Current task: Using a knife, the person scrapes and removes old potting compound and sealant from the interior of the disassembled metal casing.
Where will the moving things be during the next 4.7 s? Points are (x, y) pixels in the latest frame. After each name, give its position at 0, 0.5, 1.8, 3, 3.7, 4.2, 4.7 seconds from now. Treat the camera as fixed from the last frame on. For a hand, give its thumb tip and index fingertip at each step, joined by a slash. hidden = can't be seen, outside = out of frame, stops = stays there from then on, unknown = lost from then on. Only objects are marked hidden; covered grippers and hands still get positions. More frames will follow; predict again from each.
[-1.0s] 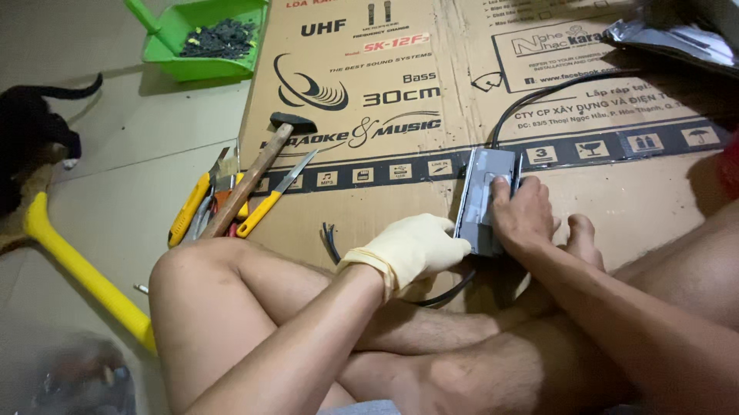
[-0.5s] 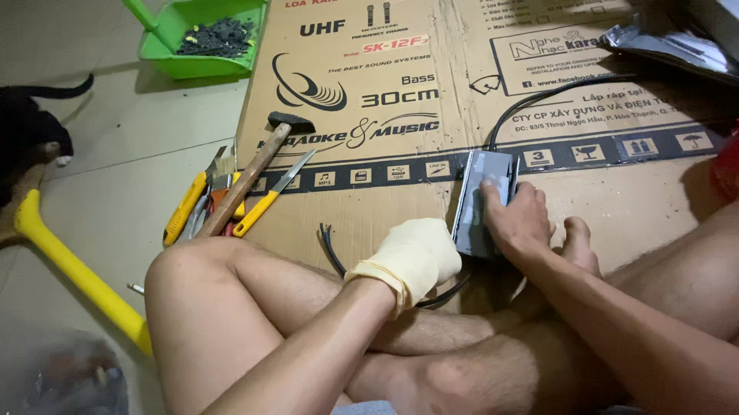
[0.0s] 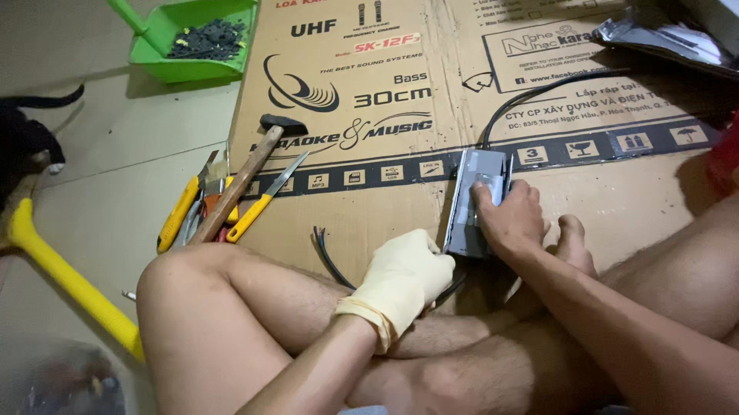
grey metal casing with black cables: (477, 204) (483, 201) (481, 198) (489, 216) (480, 205) (476, 207) (474, 209)
left hand: (447, 270)/(444, 269) (454, 268)/(451, 272) (452, 250)/(462, 258) (528, 186)/(526, 195) (483, 185)/(478, 193) (495, 202)/(488, 208) (499, 210)/(494, 218)
right hand: (480, 190)/(512, 194) (483, 187)/(514, 191) (487, 183)/(512, 193) (486, 198)/(512, 184) (487, 165)/(508, 183) (487, 171)/(508, 185) (479, 197)/(502, 188)

